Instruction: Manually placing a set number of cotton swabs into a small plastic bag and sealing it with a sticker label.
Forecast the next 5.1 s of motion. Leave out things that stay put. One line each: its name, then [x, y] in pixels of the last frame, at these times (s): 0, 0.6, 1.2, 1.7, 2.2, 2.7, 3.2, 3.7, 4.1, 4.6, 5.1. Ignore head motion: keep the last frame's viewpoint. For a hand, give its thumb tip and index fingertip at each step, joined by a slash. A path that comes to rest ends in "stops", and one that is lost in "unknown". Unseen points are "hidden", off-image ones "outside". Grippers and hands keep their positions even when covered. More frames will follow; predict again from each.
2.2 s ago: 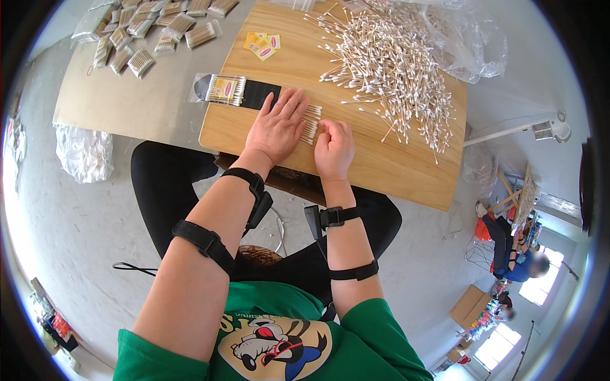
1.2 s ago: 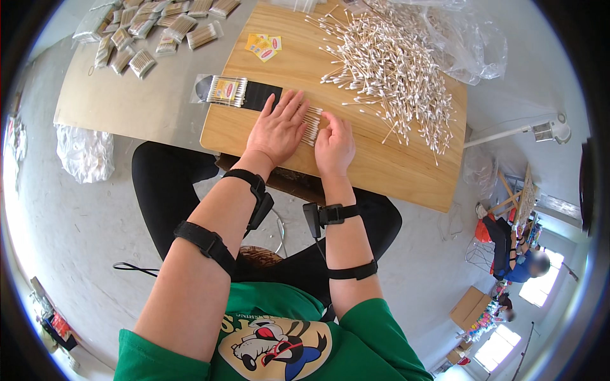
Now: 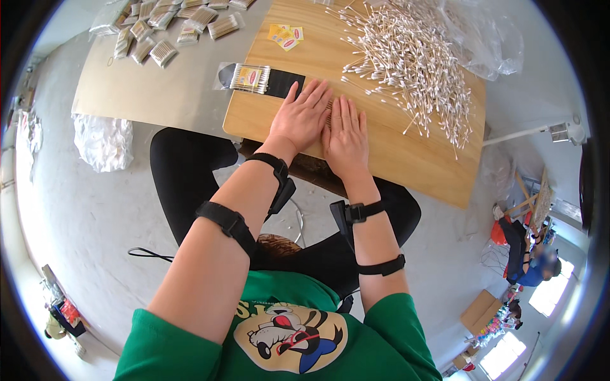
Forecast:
bunch of cotton swabs: [329, 113] [330, 109] [322, 106] [288, 88] [277, 86] [279, 84] [276, 83] [265, 79] [266, 84] hidden hidden
left hand: [326, 112]/[328, 90] [327, 112]/[327, 87] [258, 63]/[260, 44] [253, 62]/[262, 45] [221, 50]/[248, 38] [205, 49]/[239, 39] [202, 50]/[238, 39] [205, 50]/[242, 40] [220, 49]/[255, 40] [257, 66]/[265, 46] [288, 94]/[286, 70]
right hand: [325, 126]/[336, 101] [324, 119]/[337, 96] [321, 119]/[339, 97] [290, 103]/[306, 77] [276, 100]/[292, 74] [295, 80]/[309, 60] [297, 68]/[304, 53] [284, 64]/[287, 48] [279, 69]/[285, 55] [346, 101]/[359, 82] [325, 117]/[336, 99]

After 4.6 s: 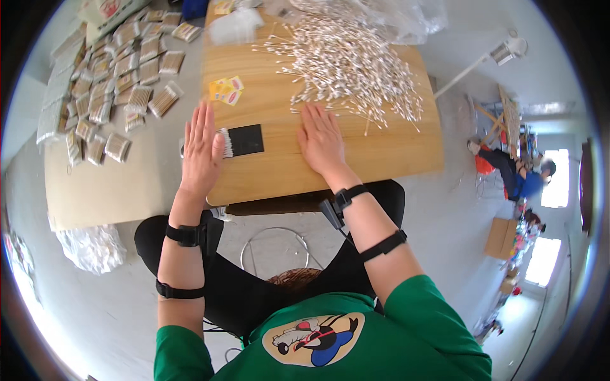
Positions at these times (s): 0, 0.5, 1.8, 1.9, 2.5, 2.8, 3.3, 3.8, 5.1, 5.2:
left hand: [214, 134]/[213, 109] [249, 144]/[239, 122] [286, 148]/[279, 129] [286, 148]/[279, 129] [291, 149]/[285, 128] [286, 148]/[274, 125] [287, 148]/[274, 125] [288, 149]/[276, 125] [286, 152]/[276, 133] [288, 151]/[276, 136]
right hand: [303, 129]/[309, 107] [291, 152]/[295, 132] [322, 126]/[322, 124] [322, 126]/[323, 125] [310, 117]/[309, 115] [303, 135]/[302, 133] [298, 140]/[299, 139] [303, 138]/[304, 136] [333, 106]/[333, 102] [327, 105]/[329, 102]

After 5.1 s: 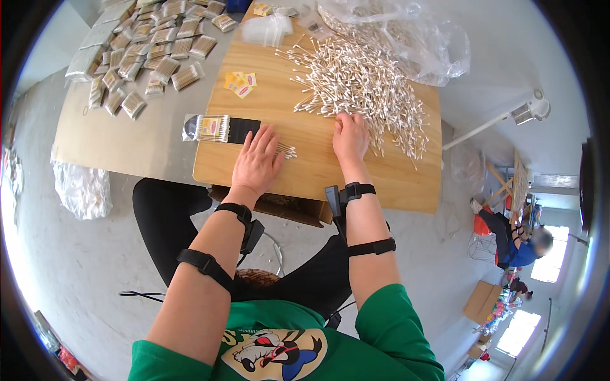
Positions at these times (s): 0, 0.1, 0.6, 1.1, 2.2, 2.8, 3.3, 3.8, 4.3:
right hand: [338, 123]/[340, 120] [333, 121]/[335, 119] [313, 125]/[316, 125] [305, 129]/[307, 125] [311, 138]/[311, 132] [304, 141]/[307, 139] [302, 140]/[300, 139] [302, 132]/[304, 130] [295, 123]/[297, 124]

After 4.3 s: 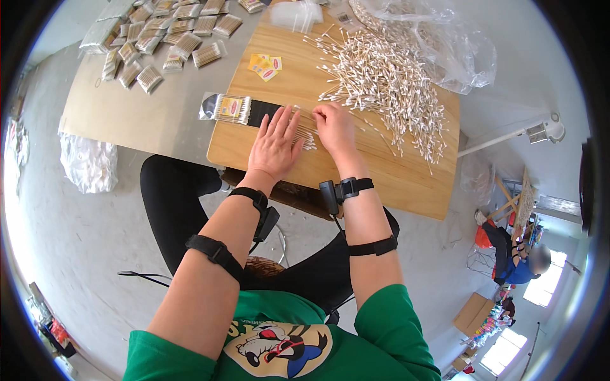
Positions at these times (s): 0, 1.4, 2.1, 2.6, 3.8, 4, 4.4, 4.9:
right hand: [316, 113]/[318, 113] [348, 132]/[336, 124] [321, 147]/[317, 151] [322, 144]/[317, 147] [323, 137]/[318, 135] [324, 136]/[318, 135] [310, 146]/[322, 126] [302, 144]/[314, 120]

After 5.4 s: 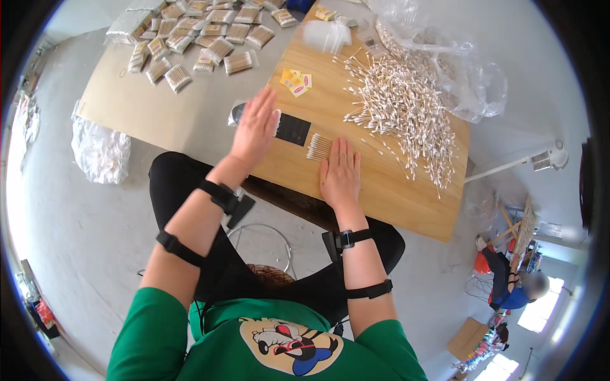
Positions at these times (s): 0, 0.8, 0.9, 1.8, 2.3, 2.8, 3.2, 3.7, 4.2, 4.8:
bunch of cotton swabs: [322, 149] [292, 131] [292, 131] [291, 130] [290, 130] [287, 130] [280, 126] hidden hidden hidden
left hand: [277, 116]/[276, 94] [264, 116]/[265, 95] [264, 115]/[266, 95] [266, 113]/[268, 94] [247, 95]/[261, 86] [236, 91]/[261, 85] [237, 90]/[264, 85] [251, 125]/[264, 94] [250, 120]/[261, 97] [256, 123]/[267, 99]
right hand: [325, 161]/[338, 140] [298, 146]/[310, 121] unknown

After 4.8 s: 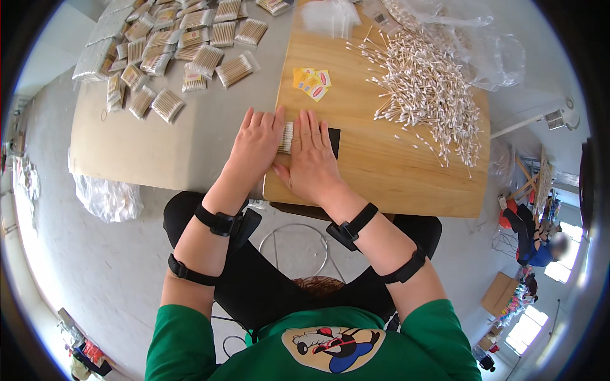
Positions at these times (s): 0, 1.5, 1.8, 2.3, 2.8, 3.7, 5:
small clear swab bag with yellow label: [278, 137] [257, 133] [256, 150] [332, 214] [382, 256] [380, 259] [384, 268]
left hand: [274, 136]/[281, 107] [248, 131]/[250, 111] [247, 152]/[248, 129] [322, 214]/[325, 200] [384, 258]/[392, 243] [382, 262]/[392, 248] [390, 282]/[396, 268]
right hand: [277, 162]/[300, 121] [255, 160]/[271, 119] [264, 177]/[265, 134] [335, 238]/[345, 205] [386, 270]/[394, 269] [382, 275]/[388, 273] [401, 267]/[407, 265]

